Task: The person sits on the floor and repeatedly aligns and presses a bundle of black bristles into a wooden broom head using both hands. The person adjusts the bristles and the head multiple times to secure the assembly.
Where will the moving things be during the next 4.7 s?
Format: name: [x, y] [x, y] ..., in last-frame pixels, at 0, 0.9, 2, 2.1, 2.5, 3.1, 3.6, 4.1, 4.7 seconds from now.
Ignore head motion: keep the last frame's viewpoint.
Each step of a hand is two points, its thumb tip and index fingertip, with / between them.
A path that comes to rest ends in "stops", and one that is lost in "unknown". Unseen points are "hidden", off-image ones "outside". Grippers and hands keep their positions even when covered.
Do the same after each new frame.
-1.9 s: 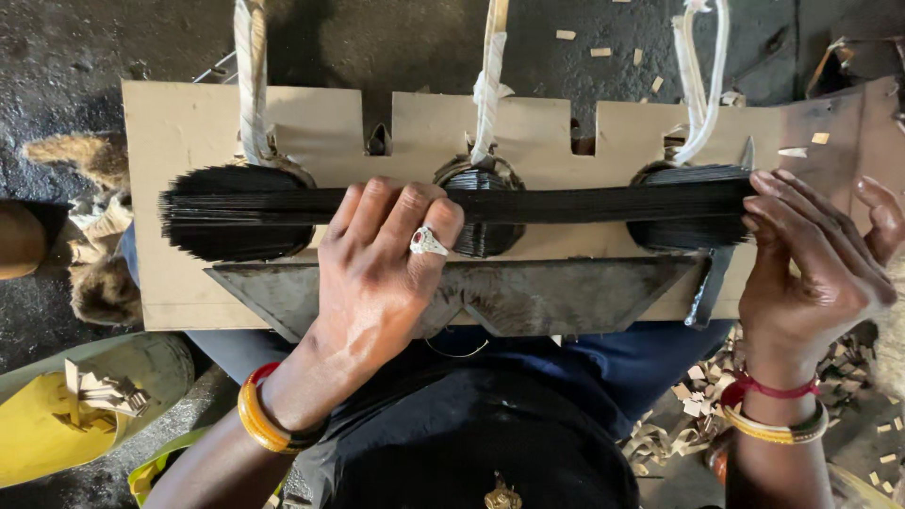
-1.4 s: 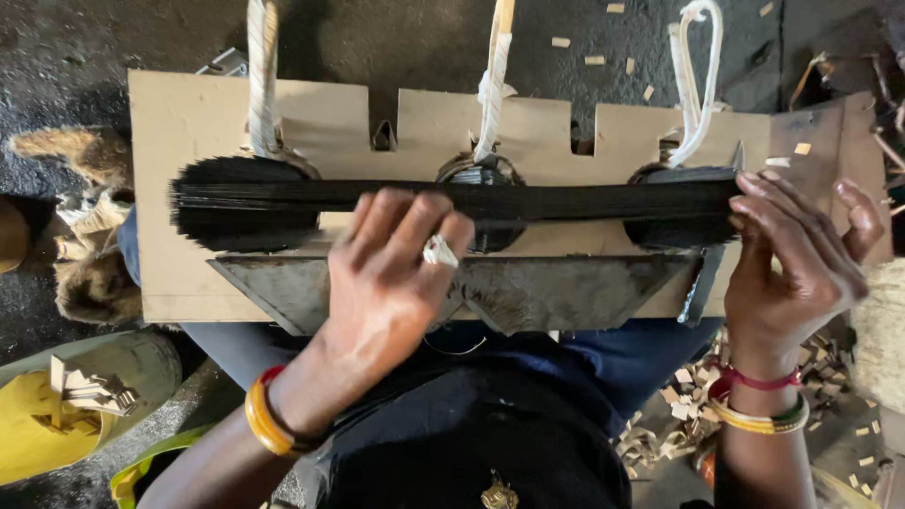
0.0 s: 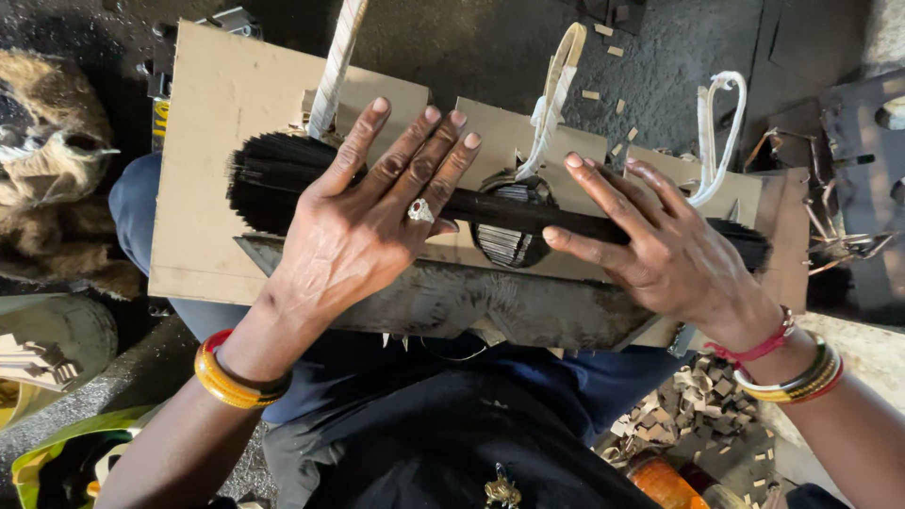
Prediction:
thin steel lamination sheet: [455, 294] [455, 294] [476, 289] [478, 288] [481, 288] [496, 288] [495, 302] [503, 239] [504, 263]
left hand: [449, 214]/[467, 133] [446, 235]/[474, 173] [464, 348]/[467, 271] [464, 349]/[467, 272] [469, 350]/[462, 270] [461, 345]/[476, 319] [299, 310]/[302, 315] [163, 162]/[146, 157] [171, 197]/[179, 209]
right hand: [598, 243]/[540, 237] [593, 227]/[549, 236] [511, 343]/[541, 285] [507, 341]/[540, 284] [500, 347]/[538, 281] [526, 341]/[570, 328] [561, 341]/[566, 326] [523, 272]/[549, 271] [551, 271]/[553, 271]

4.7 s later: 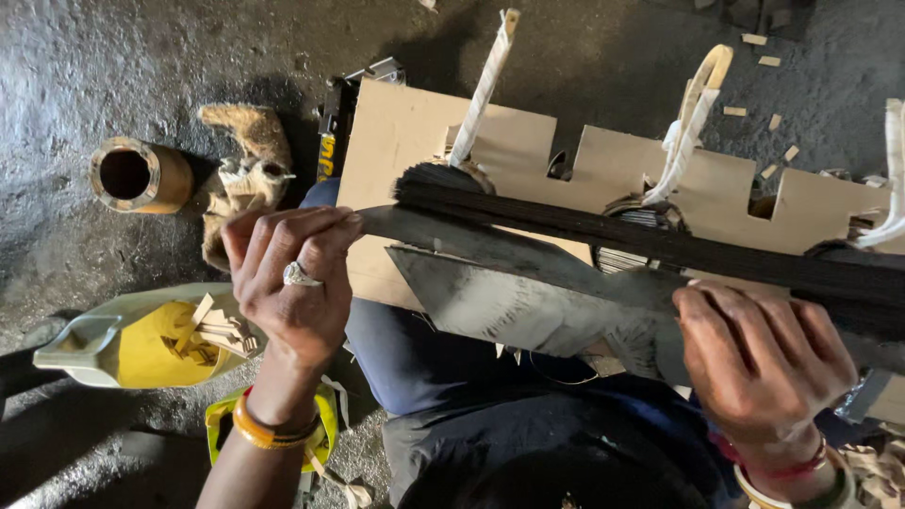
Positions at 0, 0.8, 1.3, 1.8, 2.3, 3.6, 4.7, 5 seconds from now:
thin steel lamination sheet: [629, 284] [655, 267] [614, 265] [606, 255] [608, 255] [602, 254] [625, 254] [632, 253]
left hand: [351, 211]/[356, 221] [374, 187]/[370, 195] [384, 226]/[359, 205] [382, 212]/[370, 203] [385, 215]/[372, 203] [390, 218]/[365, 202] [445, 216]/[444, 217] [450, 216]/[452, 218]
right hand: [687, 296]/[689, 296] [735, 308]/[754, 311] [713, 320]/[740, 322] [698, 304]/[726, 307] [698, 301]/[721, 302] [679, 280]/[690, 276] [716, 268]/[744, 261] [752, 278]/[750, 263]

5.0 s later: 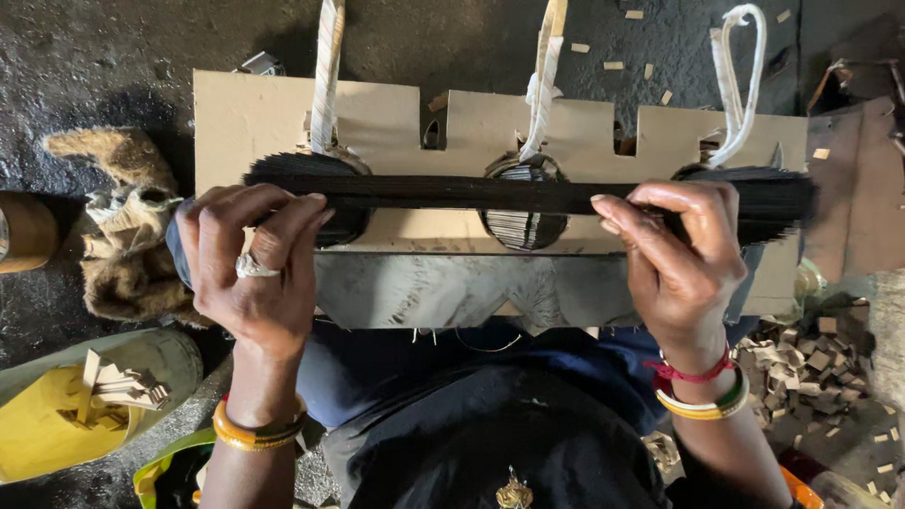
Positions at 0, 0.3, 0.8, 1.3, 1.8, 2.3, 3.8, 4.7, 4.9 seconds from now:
left hand: [317, 202]/[311, 201] [319, 199]/[328, 211] [334, 208]/[353, 208] [357, 206]/[360, 215] [353, 209]/[364, 208] [322, 385]/[260, 348] [321, 126]/[243, 53] [488, 344]/[476, 286] [473, 336]/[469, 260]
right hand: [615, 215]/[607, 201] [627, 202]/[626, 212] [636, 206]/[635, 218] [633, 211]/[627, 218] [631, 219]/[616, 214] [685, 310]/[698, 296] outside [517, 348]/[563, 259] [520, 337]/[553, 259]

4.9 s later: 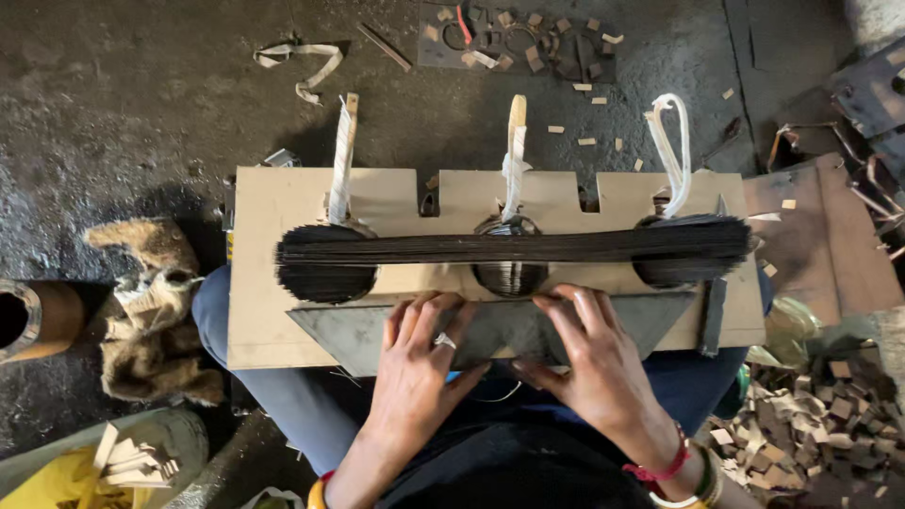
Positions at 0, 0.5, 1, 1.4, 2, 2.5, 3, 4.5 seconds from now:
thin steel lamination sheet: [495, 328] [496, 326] [483, 336] [507, 316] [530, 263] [529, 263] [531, 248] [500, 256]
left hand: [480, 369]/[472, 302] [481, 371]/[471, 292] [453, 360]/[473, 341] [461, 340]/[501, 325] [535, 276]/[563, 246] [534, 280]/[575, 248] [531, 271]/[541, 248] [396, 279]/[413, 254]
right hand: [521, 367]/[539, 298] [523, 365]/[538, 299] [570, 353]/[568, 325] [737, 290]/[728, 287] [767, 240]/[771, 238] [777, 246]/[771, 239] [790, 245]/[789, 227] [613, 283]/[591, 225]

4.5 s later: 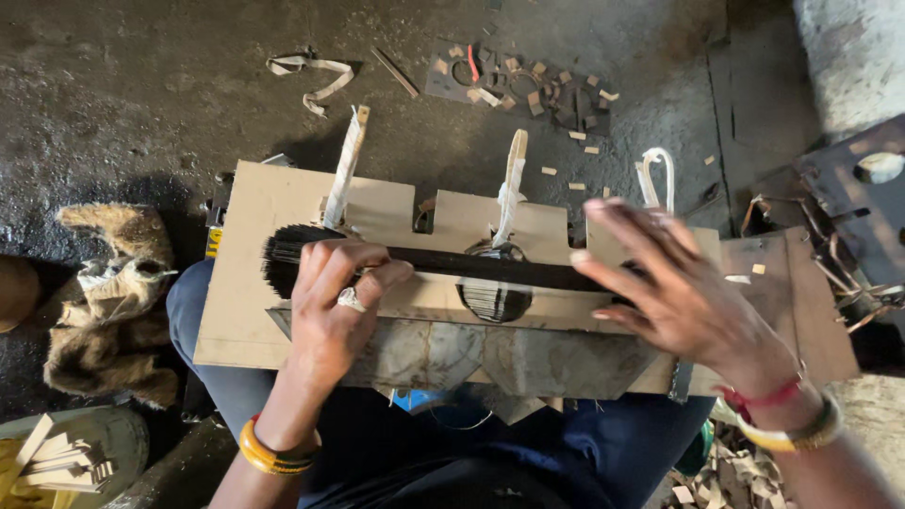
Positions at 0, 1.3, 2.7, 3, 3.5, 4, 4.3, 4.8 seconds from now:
thin steel lamination sheet: [481, 352] [481, 352] [473, 354] [472, 352] [488, 353] [499, 340] [484, 296] [479, 275]
left hand: [380, 288]/[402, 264] [377, 285]/[386, 265] [455, 391]/[438, 340] [458, 391]/[444, 328] [439, 381]/[448, 342] [249, 290]/[252, 286] [237, 250]/[236, 248] [223, 243]/[225, 241]
right hand: [596, 315]/[580, 255] [559, 286]/[501, 281] [499, 396]/[518, 325] [495, 393]/[511, 327] [521, 381]/[543, 343] [572, 384]/[569, 349] [541, 340]/[543, 310] [539, 315]/[536, 280]

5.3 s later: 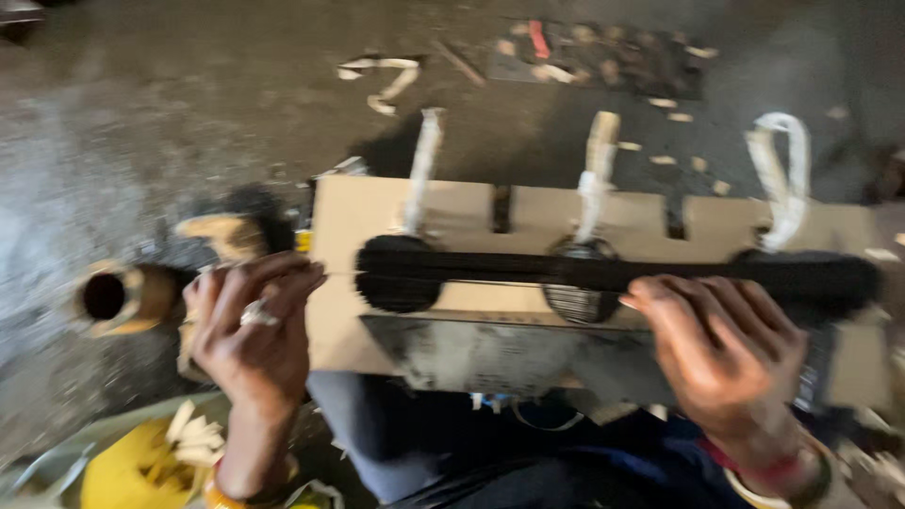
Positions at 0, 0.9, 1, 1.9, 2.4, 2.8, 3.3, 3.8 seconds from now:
thin steel lamination sheet: [580, 353] [580, 353] [580, 353] [580, 353] [580, 353] [580, 353] [580, 353] [556, 357]
left hand: [320, 275]/[321, 271] [554, 318]/[578, 275] [557, 313]/[578, 275] [523, 303]/[559, 212] [529, 300]/[573, 206] [530, 302]/[574, 205] [530, 321]/[578, 273] [539, 409]/[529, 334]
right hand: [646, 302]/[650, 288] [665, 294]/[665, 291] [664, 290]/[663, 291] [661, 281]/[603, 256] [671, 280]/[599, 271] [685, 266]/[601, 271] [646, 311]/[625, 285] [585, 413]/[604, 345]

